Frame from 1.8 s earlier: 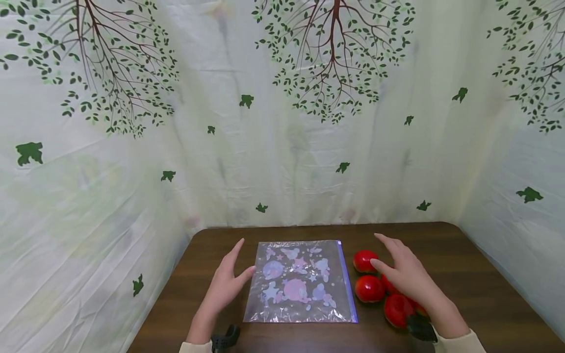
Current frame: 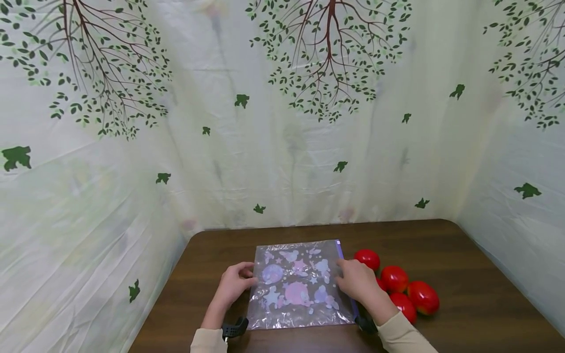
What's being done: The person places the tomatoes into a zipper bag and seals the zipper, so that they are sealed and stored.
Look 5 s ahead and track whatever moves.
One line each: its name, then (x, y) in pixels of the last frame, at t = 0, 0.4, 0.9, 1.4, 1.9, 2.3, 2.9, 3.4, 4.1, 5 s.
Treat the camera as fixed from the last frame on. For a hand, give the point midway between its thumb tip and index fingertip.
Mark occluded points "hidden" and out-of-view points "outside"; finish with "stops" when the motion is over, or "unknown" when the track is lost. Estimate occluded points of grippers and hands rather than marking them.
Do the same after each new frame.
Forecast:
clear patterned zipper bag with purple seal: (299, 283) (297, 285) (296, 285) (296, 285) (295, 283) (293, 281) (292, 280) stops
left hand: (248, 272) (248, 277) (249, 283) (248, 282) (248, 281) (245, 279) (245, 273) (266, 257) (315, 246) (319, 252)
right hand: (327, 273) (328, 271) (329, 273) (328, 273) (330, 269) (329, 262) (324, 257) (321, 247) stops

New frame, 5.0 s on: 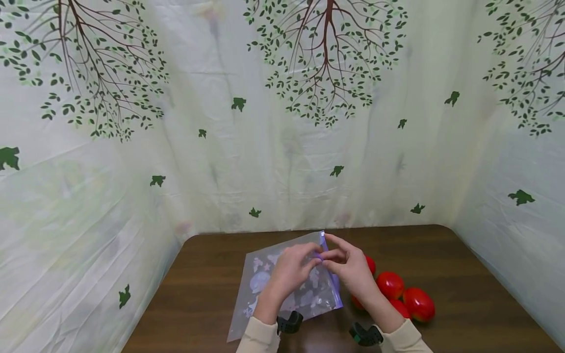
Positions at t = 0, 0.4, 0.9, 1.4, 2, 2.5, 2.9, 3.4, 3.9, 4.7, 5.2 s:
left hand: (315, 257) (309, 256) (304, 258) (303, 259) (303, 261) (305, 261) (306, 263) (305, 262) (303, 259) stops
right hand: (316, 248) (321, 245) (335, 247) (347, 252) (347, 260) (348, 263) (348, 264) (349, 265) (348, 266) (351, 259) (352, 254)

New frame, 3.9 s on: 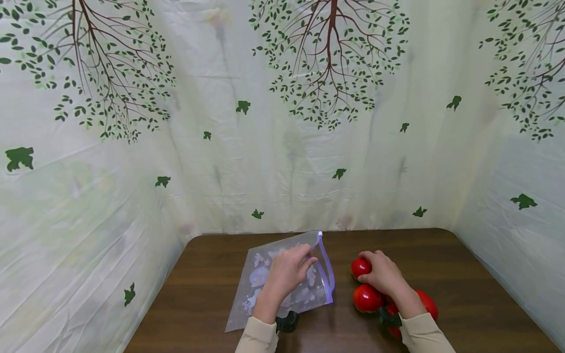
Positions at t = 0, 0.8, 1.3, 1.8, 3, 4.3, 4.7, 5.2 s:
red tomato: (363, 268) (366, 262) (367, 257) (366, 253) (358, 246) (343, 250) (339, 253) (337, 256)
right hand: (350, 267) (353, 260) (354, 256) (353, 251) (347, 245) (331, 248) (329, 251) (326, 254)

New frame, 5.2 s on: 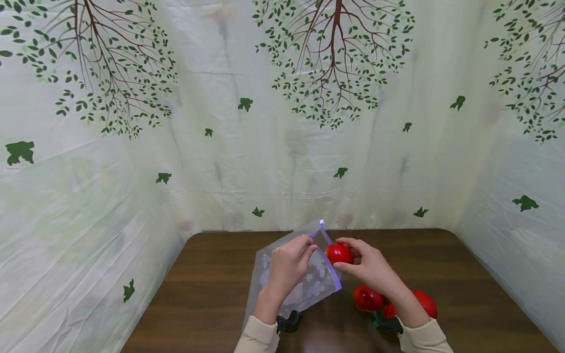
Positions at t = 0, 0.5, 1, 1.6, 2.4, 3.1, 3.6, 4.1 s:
red tomato: (339, 255) (338, 259) (339, 260) (323, 271) (269, 279) stops
right hand: (327, 253) (326, 254) (327, 256) (326, 256) (333, 255) (340, 264) (346, 280) (346, 290)

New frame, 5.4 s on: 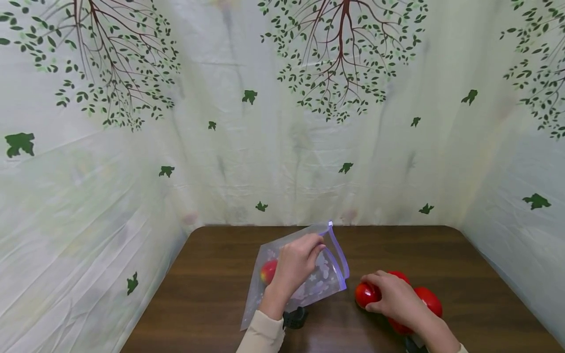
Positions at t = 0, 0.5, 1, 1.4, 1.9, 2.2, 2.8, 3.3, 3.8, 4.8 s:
red tomato: (369, 295) (369, 296) (369, 296) (369, 297) (369, 294) (370, 292) (373, 284) (374, 278) (374, 271) (362, 259)
right hand: (354, 296) (354, 297) (354, 298) (353, 299) (354, 295) (354, 293) (357, 283) (360, 276) (359, 270) (349, 258)

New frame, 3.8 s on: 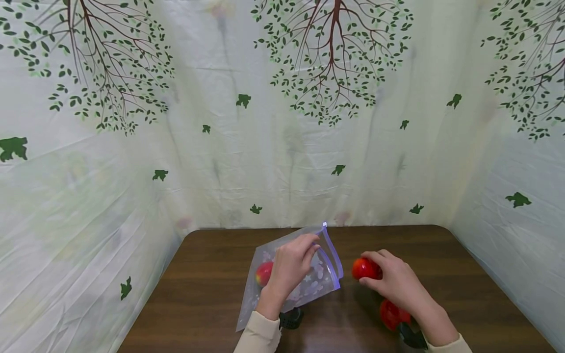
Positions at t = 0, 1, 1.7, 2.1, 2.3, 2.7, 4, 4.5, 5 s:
red tomato: (366, 270) (355, 258) (343, 254) (337, 252) (335, 252) (332, 255) hidden hidden hidden
right hand: (352, 269) (342, 257) (329, 252) (326, 249) (324, 248) (321, 251) (324, 252) (334, 252) (347, 251)

